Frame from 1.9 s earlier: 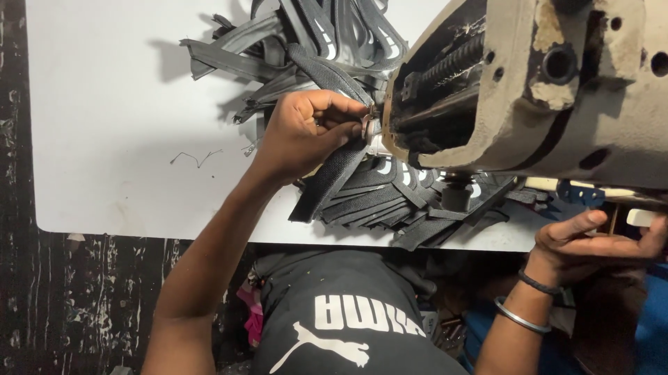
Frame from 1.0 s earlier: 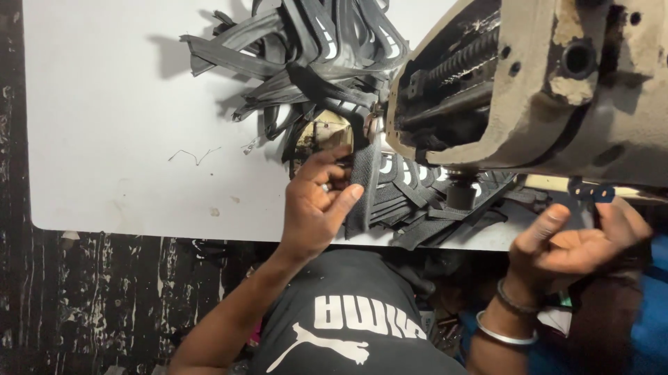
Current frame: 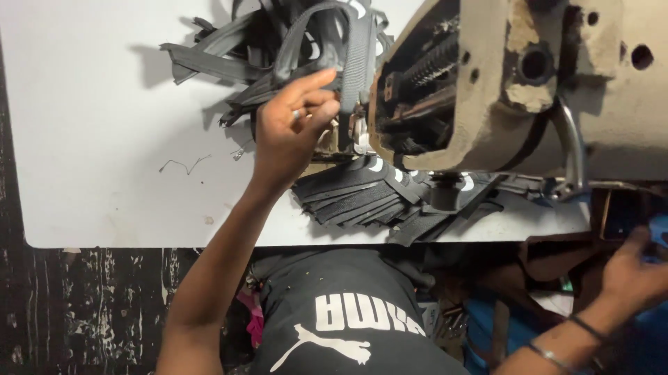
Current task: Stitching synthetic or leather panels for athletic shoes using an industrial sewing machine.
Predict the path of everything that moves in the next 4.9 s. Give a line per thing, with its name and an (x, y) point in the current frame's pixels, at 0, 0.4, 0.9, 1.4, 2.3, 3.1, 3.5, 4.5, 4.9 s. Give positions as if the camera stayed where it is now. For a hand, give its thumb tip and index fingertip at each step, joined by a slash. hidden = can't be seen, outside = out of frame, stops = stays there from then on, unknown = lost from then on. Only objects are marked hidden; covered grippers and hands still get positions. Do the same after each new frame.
black V-shaped strap with white logos: hidden hidden hidden hidden hidden (460, 192) (458, 198) (341, 218) (331, 209)
left hand: (334, 109)/(331, 74) (304, 150)/(305, 137) (271, 163)/(270, 151) (274, 170)/(274, 157) (292, 174)/(292, 161) (452, 226)/(435, 207) (446, 232)/(435, 224) (335, 166)/(332, 145) (328, 157)/(326, 135)
right hand: (635, 237)/(658, 237) (619, 236)/(638, 237) (610, 237)/(636, 241) (610, 229)/(646, 229) (609, 224)/(610, 218) (552, 200)/(556, 204) (474, 182)/(495, 173) (343, 228)/(355, 174) (331, 222)/(348, 166)

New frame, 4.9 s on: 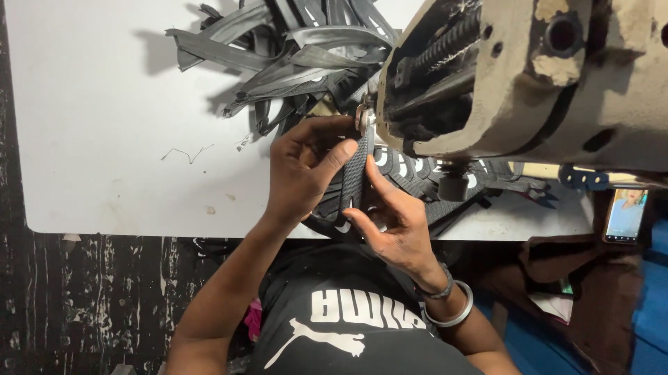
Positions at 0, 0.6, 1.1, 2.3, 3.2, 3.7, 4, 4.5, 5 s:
black V-shaped strap with white logos: (351, 200) (357, 166) (355, 137) (352, 127) (355, 126) (356, 124) (354, 97) (354, 29) (359, 49)
left hand: (350, 148)/(348, 125) (348, 136)/(350, 124) (343, 125)/(343, 118) (348, 107)/(352, 90) (348, 120)/(358, 98) (350, 129)/(345, 101) (346, 170)/(338, 132) (347, 131)/(345, 87) (353, 164)/(347, 157)
right hand: (348, 213)/(369, 158) (353, 190)/(366, 148) (376, 170)/(372, 143) (526, 189)/(561, 181) (614, 209)/outside (349, 187)/(368, 145) (348, 197)/(360, 164) (437, 163)/(454, 149) (439, 166)/(451, 170)

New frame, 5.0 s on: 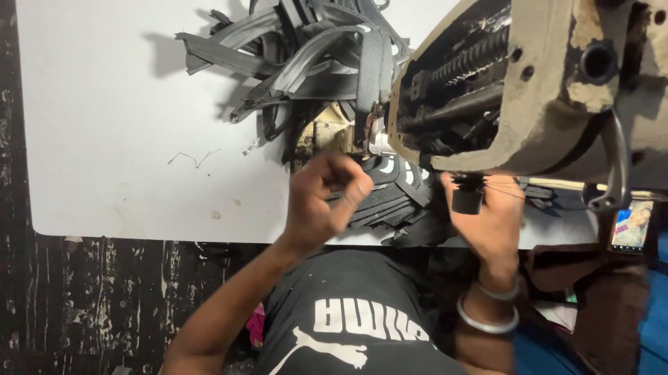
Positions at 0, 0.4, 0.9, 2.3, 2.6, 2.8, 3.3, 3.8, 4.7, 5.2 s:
black V-shaped strap with white logos: (436, 214) (363, 217) (353, 198) (370, 118) (367, 119) (363, 117) (370, 118) (364, 123) (359, 67) (364, 31)
left hand: (361, 181)/(355, 174) (360, 181)/(356, 161) (354, 161)/(352, 143) (358, 144)/(361, 128) (360, 151)/(356, 125) (351, 134)/(356, 110) (354, 129)/(369, 105) (357, 145)/(361, 117) (351, 164)/(350, 122) (352, 134)/(341, 108)
right hand: (446, 181)/(457, 185) (368, 223)/(383, 178) (353, 215)/(373, 163) (419, 174)/(405, 151) (445, 169)/(458, 158) (509, 186)/(549, 182) (587, 206)/(657, 217) (443, 204)/(452, 185) (369, 205)/(372, 180) (471, 167)/(487, 151)

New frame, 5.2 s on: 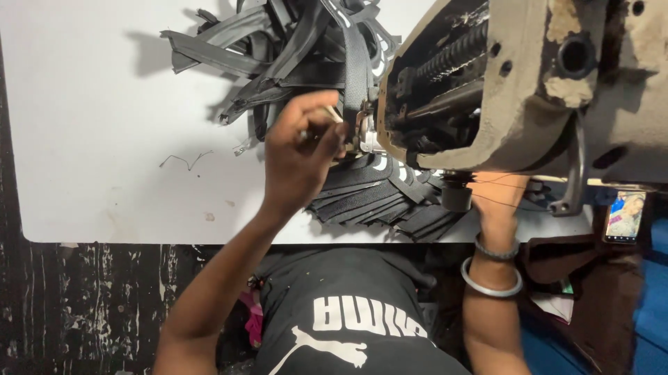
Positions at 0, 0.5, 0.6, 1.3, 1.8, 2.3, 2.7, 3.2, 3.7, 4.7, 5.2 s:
black V-shaped strap with white logos: hidden (359, 214) (357, 207) (349, 192) (357, 147) (359, 128) (359, 123) (361, 124) (330, 191) (361, 122) (360, 123)
left hand: (348, 133)/(337, 107) (351, 168)/(348, 151) (350, 160)/(349, 142) (347, 173)/(349, 154) (351, 139)/(346, 128) (350, 126)/(355, 116) (351, 146)/(348, 128) (346, 125)/(352, 104) (357, 133)/(355, 117) (358, 118)/(363, 101) (355, 133)/(361, 112)
right hand: (469, 165)/(485, 149) (361, 219)/(374, 176) (358, 216)/(372, 170) (348, 214)/(364, 170) (370, 171)/(371, 146) (394, 170)/(376, 131) (419, 174)/(414, 167) (507, 185)/(515, 179) (654, 206)/outside (596, 196)/(667, 203) (607, 205)/(627, 208)

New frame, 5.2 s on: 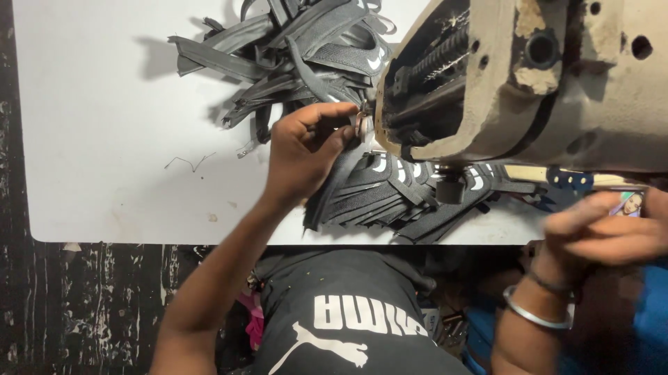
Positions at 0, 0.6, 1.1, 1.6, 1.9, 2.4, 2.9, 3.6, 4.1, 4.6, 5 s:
black V-shaped strap with white logos: (357, 125) (353, 118) (359, 48) (372, 35) (372, 35) hidden hidden hidden hidden hidden hidden
black V-shaped strap with white logos: hidden hidden hidden (422, 210) (407, 202) (359, 212) (352, 203) (357, 168) (359, 134) (360, 128) (352, 132)
left hand: (352, 134)/(358, 114) (349, 199)/(340, 160) (349, 166)/(344, 133) (365, 172)/(360, 160) (380, 211)/(387, 193) (350, 176)/(348, 161) (348, 156)/(349, 136) (344, 166)/(343, 160) (351, 124)/(351, 115) (352, 146)/(350, 130) (343, 127)/(344, 110)
right hand: (603, 205)/(624, 208) (383, 172)/(369, 149) (388, 173)/(372, 151) (429, 171)/(433, 177) (413, 177)/(417, 177) (363, 217)/(376, 183) (350, 205)/(369, 159) (361, 184)/(367, 159) (391, 169)/(374, 141) (421, 171)/(418, 161) (507, 190)/(522, 187)

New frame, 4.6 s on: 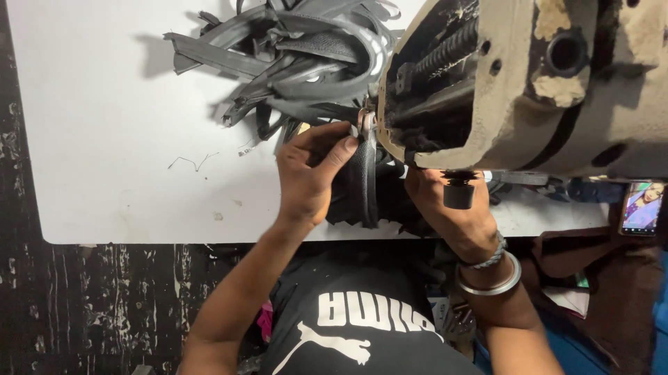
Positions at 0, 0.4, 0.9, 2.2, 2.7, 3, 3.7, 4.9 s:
black V-shaped strap with white logos: (361, 127) (352, 132) (348, 134) (349, 81) (352, 17) (356, 21) stops
black V-shaped strap with white logos: hidden hidden hidden hidden hidden (427, 217) (361, 217) (351, 195)
left hand: (354, 146)/(351, 129) (344, 126)/(344, 109) (346, 119)/(354, 103) (344, 179)/(341, 148) (349, 116)/(346, 83) (373, 181)/(369, 174) (357, 180)/(353, 160) (349, 149)/(344, 117)
right hand: (427, 168)/(424, 159) (517, 184)/(533, 181) (593, 194)/outside (355, 201)/(360, 178) (392, 192)/(401, 169) (431, 182)/(442, 177) (365, 221)/(376, 176) (353, 205)/(366, 161)

